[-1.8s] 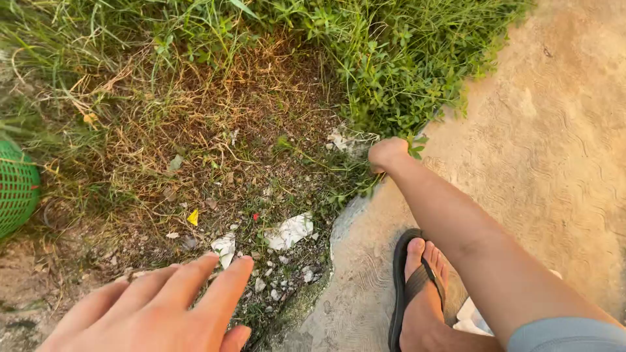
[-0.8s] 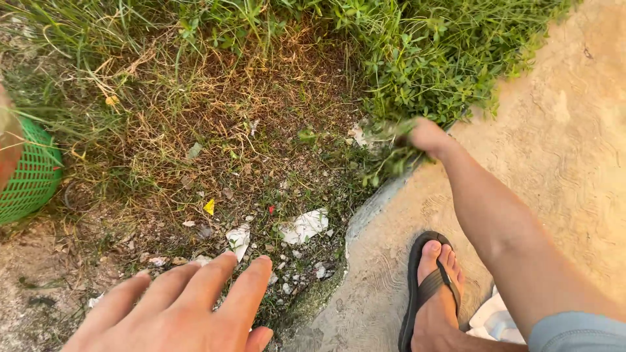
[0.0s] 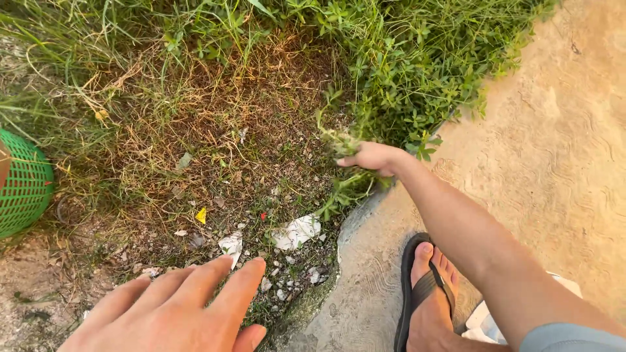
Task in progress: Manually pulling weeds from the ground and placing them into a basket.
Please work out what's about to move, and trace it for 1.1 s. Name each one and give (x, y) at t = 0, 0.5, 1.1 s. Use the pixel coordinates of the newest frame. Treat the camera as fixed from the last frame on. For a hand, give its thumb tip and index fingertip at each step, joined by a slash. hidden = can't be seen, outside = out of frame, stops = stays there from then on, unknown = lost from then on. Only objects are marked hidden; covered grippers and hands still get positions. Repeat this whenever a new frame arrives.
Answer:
bunch of leafy green weeds: (347, 164) (353, 195) (315, 163)
left hand: (249, 331)/(243, 261) (246, 325)/(241, 257) (228, 292)/(225, 233)
right hand: (338, 163)/(336, 154) (354, 202)/(368, 194) (329, 165)/(324, 157)

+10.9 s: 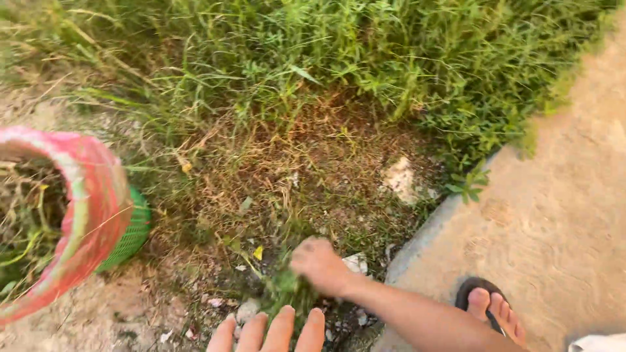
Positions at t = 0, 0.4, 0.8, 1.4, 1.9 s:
bunch of leafy green weeds: (287, 287) (282, 232) (272, 258) (259, 280) (344, 309)
left hand: outside/(309, 320) outside/(286, 309) outside/(300, 306) outside/(299, 294) (320, 341)/(304, 287)
right hand: (305, 266)/(301, 261) (315, 227)/(302, 200) (317, 263)/(313, 220) (293, 305)/(292, 293) (346, 272)/(334, 276)

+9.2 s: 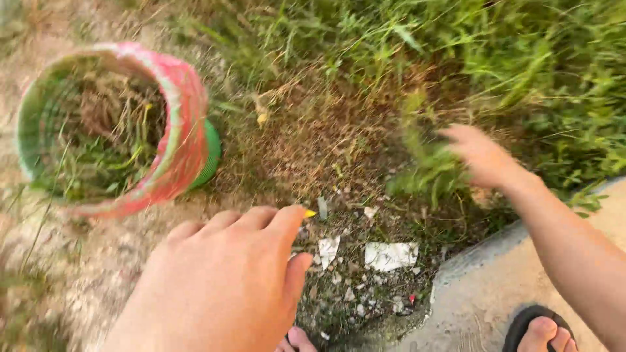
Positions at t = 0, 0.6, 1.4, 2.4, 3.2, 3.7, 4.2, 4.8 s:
bunch of leafy green weeds: (428, 168) (268, 183) (231, 194) (432, 155) (327, 290) (412, 234) (367, 183) outside
left hand: (294, 259)/(279, 223) (235, 262)/(210, 259) (132, 323)/(110, 312) (178, 266)/(144, 262) (257, 236)/(225, 222) (267, 228)/(242, 206) (253, 243)/(242, 203) (327, 187)/(290, 110)
right hand: (458, 179)/(434, 156) (293, 202)/(282, 182) (241, 196)/(234, 170) (453, 161)/(449, 152) (352, 268)/(312, 254) (435, 234)/(412, 210) (389, 194)/(373, 171) (58, 46)/(60, 12)

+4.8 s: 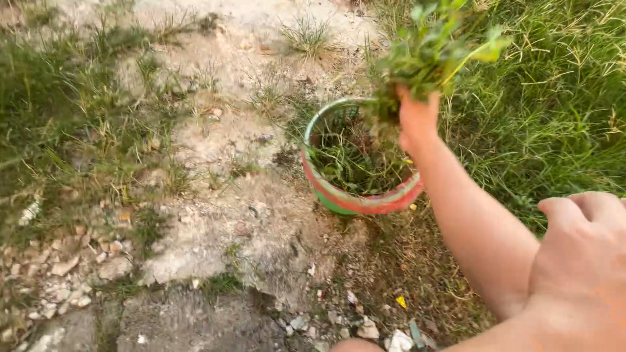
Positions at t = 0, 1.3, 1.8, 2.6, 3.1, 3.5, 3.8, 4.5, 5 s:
left hand: (600, 290)/(608, 237) (566, 286)/(556, 254) outside/(519, 310) outside outside (567, 314)/(548, 295) (548, 293)/(531, 279) (540, 333)/(529, 309) (558, 351)/(540, 330)
right hand: (399, 95)/(413, 83) outside outside outside outside outside outside (533, 277)/(550, 276) (521, 261)/(514, 266)

